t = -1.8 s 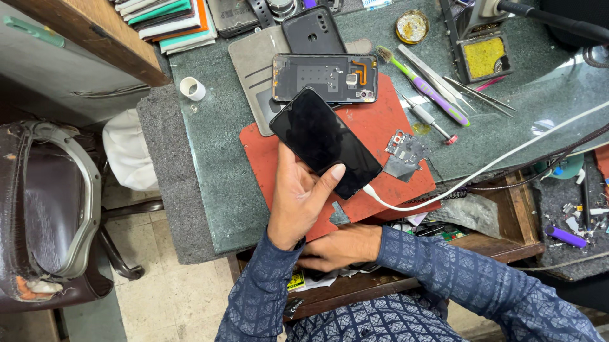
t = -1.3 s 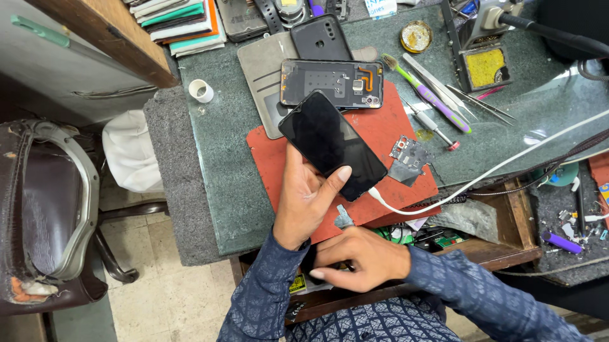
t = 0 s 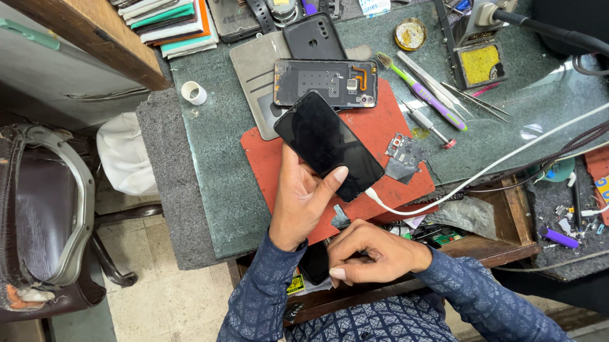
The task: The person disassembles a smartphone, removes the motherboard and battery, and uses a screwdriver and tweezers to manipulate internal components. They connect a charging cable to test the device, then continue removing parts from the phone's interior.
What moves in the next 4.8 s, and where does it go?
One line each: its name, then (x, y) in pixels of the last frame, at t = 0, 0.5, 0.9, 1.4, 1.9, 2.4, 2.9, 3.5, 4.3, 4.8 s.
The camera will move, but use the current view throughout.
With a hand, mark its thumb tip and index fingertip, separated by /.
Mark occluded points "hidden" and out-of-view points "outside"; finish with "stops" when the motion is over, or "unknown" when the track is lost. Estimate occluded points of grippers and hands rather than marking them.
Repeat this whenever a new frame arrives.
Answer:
black smartphone with open back: (329, 146) (330, 146) (330, 146) (328, 148) (329, 149) (332, 150) (333, 150) (331, 152) (316, 141) (311, 136)
white charging cable: (492, 165) (492, 165) (492, 165) (492, 165) (492, 165) (492, 165) (492, 165) (492, 165) (519, 170) (519, 168)
left hand: (344, 170)/(318, 124) (345, 169)/(316, 121) (344, 170)/(316, 122) (344, 172)/(316, 124) (345, 172)/(318, 125) (347, 173)/(321, 128) (348, 174)/(320, 126) (346, 176)/(316, 127) (338, 164)/(307, 130) (330, 148)/(290, 93)
right hand: (337, 276)/(342, 285) (331, 277)/(330, 279) (327, 279)/(326, 281) (312, 285)/(311, 289) (310, 297)/(305, 300) (314, 301)/(311, 308) (311, 312)/(311, 318) (342, 334)/(336, 327) (383, 160)/(392, 152) (391, 194)/(411, 178)

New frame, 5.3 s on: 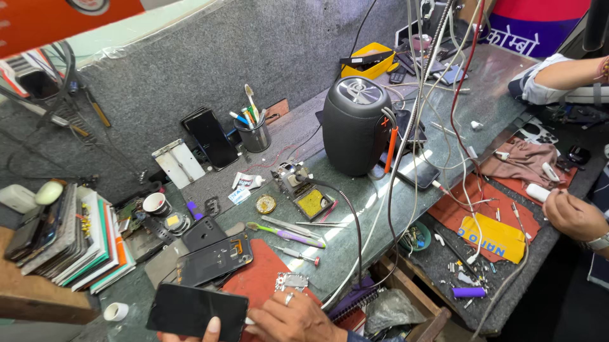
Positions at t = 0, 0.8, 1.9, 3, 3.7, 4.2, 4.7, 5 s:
black smartphone with open back: (198, 313) (201, 318) outside outside outside outside outside outside
white charging cable: (354, 269) (349, 275) (341, 296) (331, 282) stops
left hand: (216, 310)/(173, 289) (220, 326)/(183, 302) outside outside/(198, 322) outside/(226, 314) outside/(233, 326) outside/(229, 324) outside/(219, 317)
right hand: (252, 329)/(255, 313) (256, 337)/(254, 320) outside (219, 336)/(214, 323) (219, 339)/(206, 319) outside/(195, 338) outside/(196, 339) outside/(212, 338)

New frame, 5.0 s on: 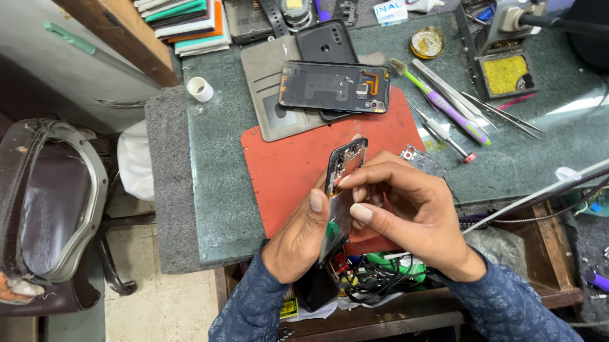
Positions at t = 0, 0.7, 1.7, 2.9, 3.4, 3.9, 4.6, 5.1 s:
black smartphone with open back: (341, 199) (331, 197) (335, 202) (329, 199) (335, 205) (320, 180) (315, 188) (286, 177)
phone battery with green pull tab: (338, 218) (331, 215) (332, 219) (330, 214) (335, 219) (331, 192) (358, 196) (395, 166)
orange ribbon cable: hidden hidden hidden hidden hidden hidden (314, 204) (283, 189)
left hand: (314, 195)/(349, 163) (298, 184)/(341, 177) (303, 188)/(344, 182) (290, 181)/(349, 178) (300, 187)/(359, 193) (297, 200)/(336, 155) (272, 177)/(327, 154) (232, 164)/(309, 140)
right hand: (358, 212)/(346, 186) (344, 202)/(336, 172) (346, 207)/(336, 179) (349, 192)/(348, 168) (352, 200)/(357, 183) (320, 245)/(342, 207) (387, 204)/(384, 215) (431, 142)/(423, 156)

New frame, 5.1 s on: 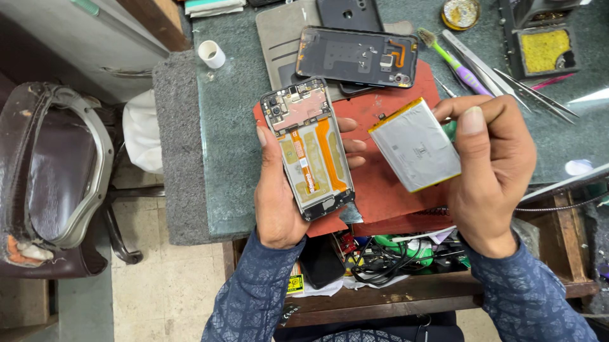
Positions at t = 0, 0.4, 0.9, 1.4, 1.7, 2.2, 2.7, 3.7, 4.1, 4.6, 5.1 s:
black smartphone with open back: (307, 149) (317, 158) (361, 187) (347, 178) (289, 147) (267, 143) (260, 142) (263, 145) (271, 146) (281, 147) (301, 153)
phone battery with green pull tab: (416, 145) (369, 174) stops
orange ribbon cable: (304, 161) (308, 171) (351, 201) (355, 197) (319, 220) (299, 220) (299, 219) (297, 219) (299, 222) (306, 228) (311, 226)
left hand: (253, 132)/(332, 112) (256, 133)/(355, 137) (339, 170)/(373, 159) (307, 155)/(374, 155) (228, 139)/(313, 113) (204, 143)/(293, 117) (196, 144)/(279, 115) (198, 149)/(281, 113) (208, 146)/(289, 105) (217, 145)/(292, 96) (242, 139)/(324, 120)
right hand: (467, 117)/(455, 133) (393, 143)/(404, 127) (361, 182)/(378, 168) (373, 193)/(384, 197) (346, 241)/(345, 243) (324, 250)/(308, 242) (326, 254)/(313, 249) (330, 260)/(307, 245) (331, 264)/(308, 249) (329, 262)/(311, 257) (322, 253)/(328, 251)

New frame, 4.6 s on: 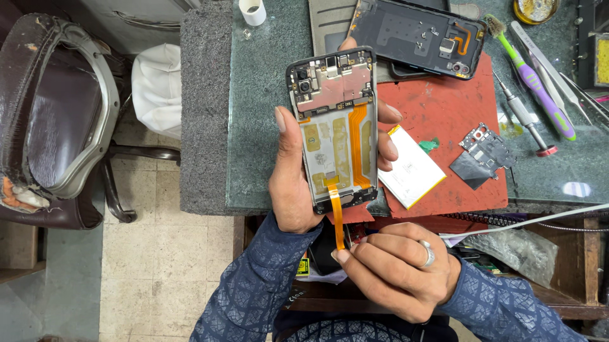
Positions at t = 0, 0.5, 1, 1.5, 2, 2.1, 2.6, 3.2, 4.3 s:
black smartphone with open back: (333, 129) (352, 139) (360, 145) (365, 153) (369, 150) (371, 151) (367, 154) stops
orange ribbon cable: (338, 219) (348, 220) (350, 198) (361, 204) (360, 223) (359, 226) (358, 216) (363, 216) (360, 202)
broad silver tweezers: (545, 65) (545, 65) (545, 65) (586, 21) (494, 181) (470, 189) (425, 191) (407, 189) (397, 187)
left hand: (266, 116)/(352, 74) (293, 114)/(382, 106) (354, 113)/(366, 85) (343, 114)/(382, 90) (350, 118)/(391, 94) (348, 116)/(392, 96) (329, 108)/(387, 85) (330, 112)/(387, 96) (326, 112)/(388, 98)
right hand: (357, 259)/(343, 252) (354, 250)/(367, 250) (584, 108)/(600, 91) (593, 73)/outside (453, 156)/(491, 137) (438, 172)/(454, 145) (406, 192)/(409, 170) (388, 183)/(388, 166) (384, 180)/(379, 164)

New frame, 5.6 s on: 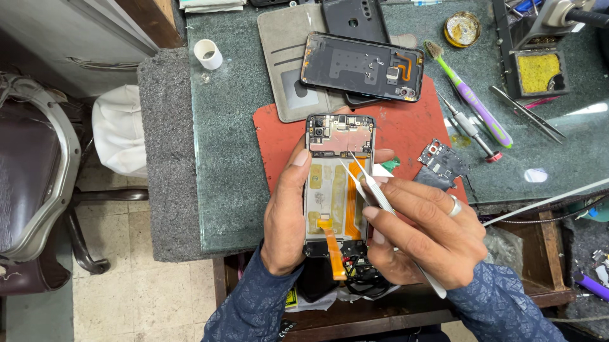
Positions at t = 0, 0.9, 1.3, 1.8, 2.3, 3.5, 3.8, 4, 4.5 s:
orange ribbon cable: (334, 254) (333, 245) (332, 241) (325, 227) (328, 231) (337, 245) (336, 260) (339, 250) (338, 260)
left hand: (297, 150)/(347, 112) (299, 151)/(348, 116) (298, 150)/(348, 115) (299, 152)/(349, 118) (296, 149)/(357, 131) (300, 152)/(348, 112) stops
right hand: (383, 217)/(372, 204) (379, 213)/(367, 202) (377, 213)/(367, 202) (373, 213)/(364, 202) (365, 214)/(359, 199) (374, 207)/(366, 195) (380, 209)/(370, 197) (380, 210)/(373, 196) (382, 213)/(376, 199)

